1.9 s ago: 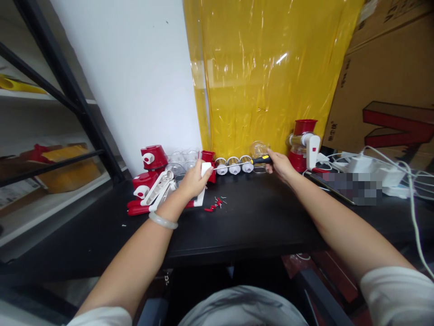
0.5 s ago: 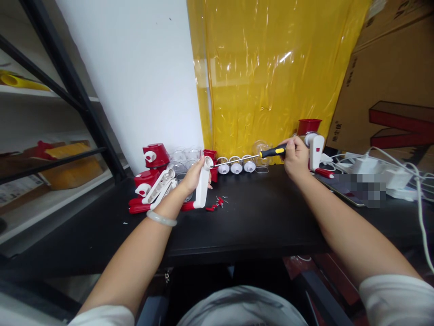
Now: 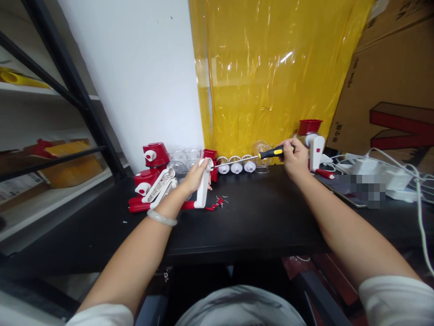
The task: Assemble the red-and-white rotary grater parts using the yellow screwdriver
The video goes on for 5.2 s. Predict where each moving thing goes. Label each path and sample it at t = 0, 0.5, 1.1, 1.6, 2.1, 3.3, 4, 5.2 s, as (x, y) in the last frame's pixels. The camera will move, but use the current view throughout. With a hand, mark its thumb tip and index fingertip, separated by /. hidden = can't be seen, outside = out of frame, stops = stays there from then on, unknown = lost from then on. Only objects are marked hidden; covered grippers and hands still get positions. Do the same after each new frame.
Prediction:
yellow and black screwdriver: (255, 157) (252, 159) (251, 161) (256, 165) (259, 164) (253, 182) (255, 178) (259, 165)
white crank handle with red grip: (203, 187) (201, 185) (200, 183) (205, 176) (203, 182) (205, 190) (206, 191) (206, 187)
left hand: (210, 158)/(210, 168) (207, 158)/(206, 166) (210, 164)/(208, 165) (215, 173)/(209, 162) (213, 165)/(211, 165) (223, 176)/(217, 180) (226, 185)/(218, 176) (222, 182)/(217, 171)
right hand: (285, 141)/(281, 148) (273, 146)/(274, 155) (269, 149)/(274, 161) (269, 154)/(268, 166) (276, 154)/(280, 160) (266, 163)/(267, 169) (269, 160)/(271, 166) (279, 152)/(281, 157)

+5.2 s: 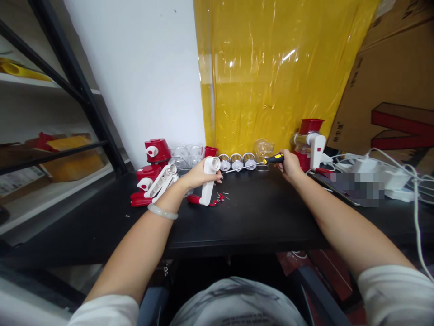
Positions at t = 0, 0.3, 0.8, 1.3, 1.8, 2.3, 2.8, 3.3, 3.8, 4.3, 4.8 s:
yellow and black screwdriver: (260, 163) (257, 158) (254, 157) (254, 156) (253, 155) (250, 155) (250, 154) (250, 154) (257, 151) (255, 156) (254, 157)
white crank handle with red grip: (208, 183) (204, 176) (202, 173) (202, 173) (202, 172) (201, 171) (201, 170) (201, 171) (201, 171) (197, 160) (197, 160)
left hand: (224, 178)/(219, 167) (216, 165)/(210, 159) (211, 161)/(206, 154) (211, 160)/(206, 151) (211, 160)/(206, 151) (209, 157)/(202, 151) (209, 156)/(203, 150) (210, 157)/(204, 150) (213, 158)/(204, 155) (213, 159)/(202, 152) (215, 160)/(200, 152)
right hand: (280, 150)/(282, 155) (283, 148)/(283, 153) (282, 145)/(278, 152) (282, 144)/(279, 152) (283, 144)/(280, 152) (278, 145)/(274, 150) (278, 145)/(276, 151) (278, 145)/(274, 150) (286, 141)/(281, 148) stops

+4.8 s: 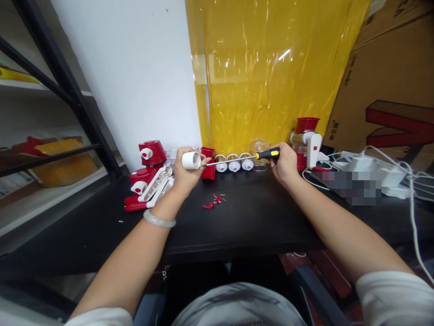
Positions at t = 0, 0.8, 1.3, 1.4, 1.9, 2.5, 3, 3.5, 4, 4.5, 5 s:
white crank handle with red grip: (191, 162) (194, 162) (196, 162) (197, 162) (200, 164) (199, 180) (199, 181) stops
left hand: (210, 161)/(195, 154) (209, 163)/(196, 154) (209, 166)/(198, 155) (211, 166)/(199, 155) (215, 167)/(201, 153) (206, 158)/(206, 161) (206, 159)/(207, 164) (209, 161)/(207, 167) stops
right hand: (280, 141)/(274, 150) (281, 141)/(273, 150) (281, 141)/(274, 150) (281, 142)/(275, 150) (278, 141)/(272, 150) (275, 149)/(271, 149) (272, 149)/(271, 150) (271, 148)/(270, 152) (275, 149)/(268, 153) (269, 151)/(266, 155) (273, 150)/(264, 156)

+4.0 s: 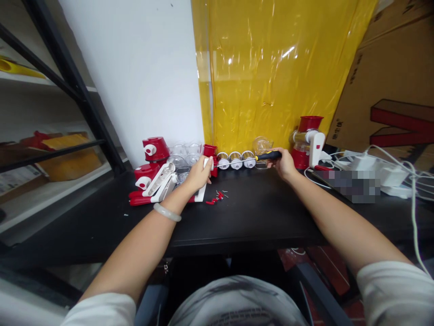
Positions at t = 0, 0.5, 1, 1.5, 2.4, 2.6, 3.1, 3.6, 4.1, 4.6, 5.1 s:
right hand: (277, 147)/(270, 150) (271, 148)/(268, 152) (276, 147)/(267, 153) (272, 150)/(267, 152) (271, 148)/(270, 152) (272, 147)/(270, 152) (275, 143)/(272, 150) (275, 143)/(271, 151) (272, 143)/(270, 152) (271, 152)/(266, 151) (268, 151)/(265, 152)

